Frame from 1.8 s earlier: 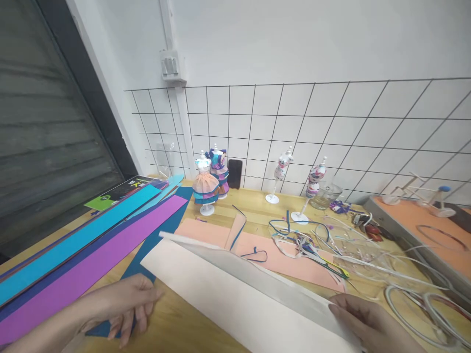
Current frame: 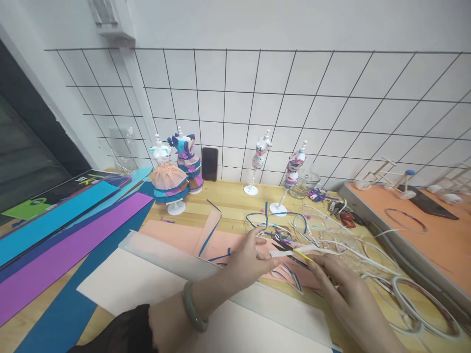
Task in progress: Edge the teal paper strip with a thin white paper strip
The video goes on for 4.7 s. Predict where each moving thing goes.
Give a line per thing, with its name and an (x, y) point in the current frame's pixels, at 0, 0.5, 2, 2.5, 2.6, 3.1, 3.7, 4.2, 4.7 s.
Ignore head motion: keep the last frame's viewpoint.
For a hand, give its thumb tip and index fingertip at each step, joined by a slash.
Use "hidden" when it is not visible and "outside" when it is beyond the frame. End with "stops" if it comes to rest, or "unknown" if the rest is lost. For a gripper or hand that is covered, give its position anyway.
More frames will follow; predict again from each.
white paper sheet with translucent edge: (206, 297) (206, 297) (210, 309) (198, 309) (199, 308) (184, 299) (183, 300) (183, 293) (184, 294)
yellow and green thread snips: (302, 258) (312, 243) (312, 289) (309, 278) (309, 276) (310, 275) (315, 284) (315, 276) (327, 296)
tangle of thin paper offcuts: (278, 245) (268, 237) (271, 232) stops
left hand: (280, 262)/(264, 231) (250, 228)/(249, 223) (272, 298)/(265, 297) (254, 290)/(247, 288) (255, 289)/(250, 283) (294, 295)/(288, 308) (290, 295)/(285, 294) (285, 287)/(283, 292) (286, 283)/(281, 286)
right hand: (312, 268)/(302, 263) (328, 256)/(325, 263) (308, 309)/(324, 324) (296, 291)/(303, 308) (296, 287)/(302, 304) (297, 290)/(298, 302) (297, 289)/(305, 305) (320, 278)/(309, 286) (342, 306)/(336, 307)

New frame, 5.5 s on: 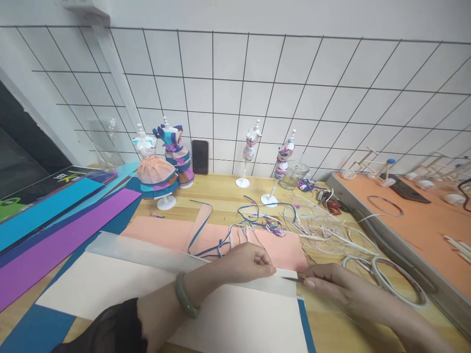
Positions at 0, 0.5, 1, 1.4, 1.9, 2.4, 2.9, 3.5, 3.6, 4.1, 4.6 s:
yellow and green thread snips: (302, 280) (301, 280) (300, 279) (299, 279) (298, 281) (297, 279) (292, 279) (290, 279) (290, 279) (289, 278) (285, 279)
left hand: (276, 274)/(270, 274) (276, 272)/(270, 272) (276, 272)/(270, 273) (276, 273)/(269, 274) (275, 273)/(270, 274) (275, 273)/(272, 275) (274, 274)/(274, 274) (274, 274)/(273, 274) (274, 274)/(273, 275) (267, 270)/(272, 274) (262, 274)/(273, 267)
right hand: (304, 283)/(301, 296) (303, 281)/(300, 296) (302, 284)/(300, 297) (302, 283)/(302, 299) (300, 285)/(307, 301) (299, 282)/(308, 298) (293, 282)/(306, 297) (292, 283)/(300, 298) (291, 282)/(299, 298) (290, 278)/(307, 297) (286, 282)/(293, 297)

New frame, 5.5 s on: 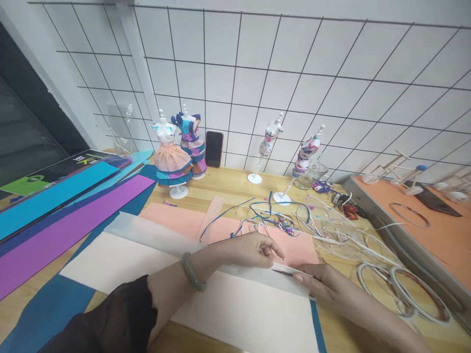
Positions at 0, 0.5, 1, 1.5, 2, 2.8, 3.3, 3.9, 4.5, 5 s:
yellow and green thread snips: (293, 275) (292, 274) (296, 275) (320, 254) (294, 277) (285, 271) (281, 270) stops
left hand: (268, 267)/(283, 261) (268, 266)/(282, 258) (258, 261)/(258, 266) (257, 260)/(258, 264) (259, 261)/(261, 264) (259, 263)/(260, 262) (260, 264)/(260, 263) (250, 265)/(260, 259) stops
right hand: (293, 275)/(305, 295) (292, 276)/(309, 294) (298, 277)/(301, 295) (325, 264)/(316, 261) (297, 279)/(301, 295) (287, 271)/(291, 284) (283, 271)/(285, 281) stops

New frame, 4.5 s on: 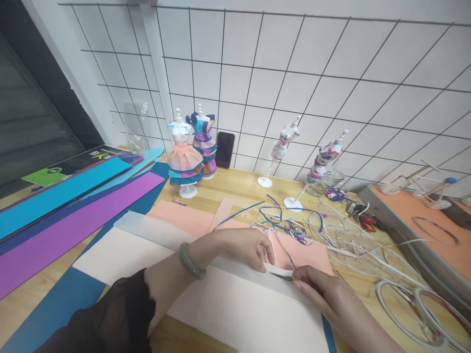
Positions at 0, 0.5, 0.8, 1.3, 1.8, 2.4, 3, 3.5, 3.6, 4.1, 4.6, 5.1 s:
yellow and green thread snips: (291, 279) (291, 279) (291, 278) (289, 279) (277, 275) (277, 276) (275, 274) (274, 273) (269, 272) (262, 270) stops
left hand: (262, 275)/(273, 267) (262, 275)/(273, 267) (257, 272)/(265, 264) (255, 270)/(264, 265) (248, 270)/(258, 262) (247, 272)/(257, 261) (244, 270)/(255, 261) (241, 268)/(253, 259) (240, 267)/(254, 258) (235, 265)/(249, 255) stops
right hand: (295, 282)/(296, 292) (295, 281)/(294, 292) (294, 281)/(293, 290) (292, 285)/(292, 293) (279, 276)/(281, 288) (279, 278)/(281, 289) (278, 278)/(278, 285) (276, 276)/(279, 285) (272, 274)/(274, 285) (263, 271)/(265, 280) stops

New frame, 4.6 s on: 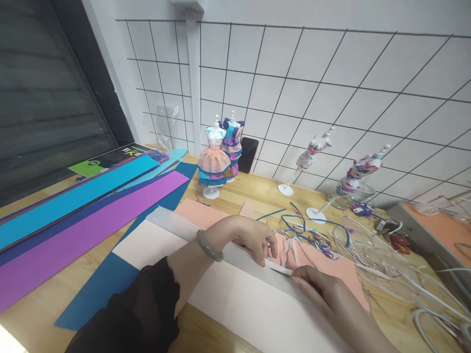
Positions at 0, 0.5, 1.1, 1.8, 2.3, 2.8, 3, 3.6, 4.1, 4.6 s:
white paper sheet with translucent edge: (225, 288) (225, 290) (224, 288) (224, 288) (223, 288) (223, 291) (223, 290) (222, 292) (221, 291) (216, 281)
yellow and green thread snips: (290, 277) (289, 275) (280, 271) (278, 271) (278, 269) (269, 266) (267, 265) (264, 265) stops
left hand: (262, 267)/(275, 261) (261, 268)/(273, 260) (252, 265)/(268, 257) (251, 263)/(265, 255) (247, 261)/(263, 256) (245, 259)/(263, 252) (242, 254)/(262, 247) (240, 252)/(261, 246) (239, 255)/(259, 247) (226, 244)/(226, 244)
right hand: (294, 278)/(294, 290) (293, 280)/(291, 289) (282, 271)/(282, 283) (281, 271)/(282, 284) (281, 271)/(282, 282) (271, 265)/(273, 277) (269, 266)/(270, 276) (268, 267)/(268, 275) (267, 267)/(268, 278) (264, 265)/(268, 277)

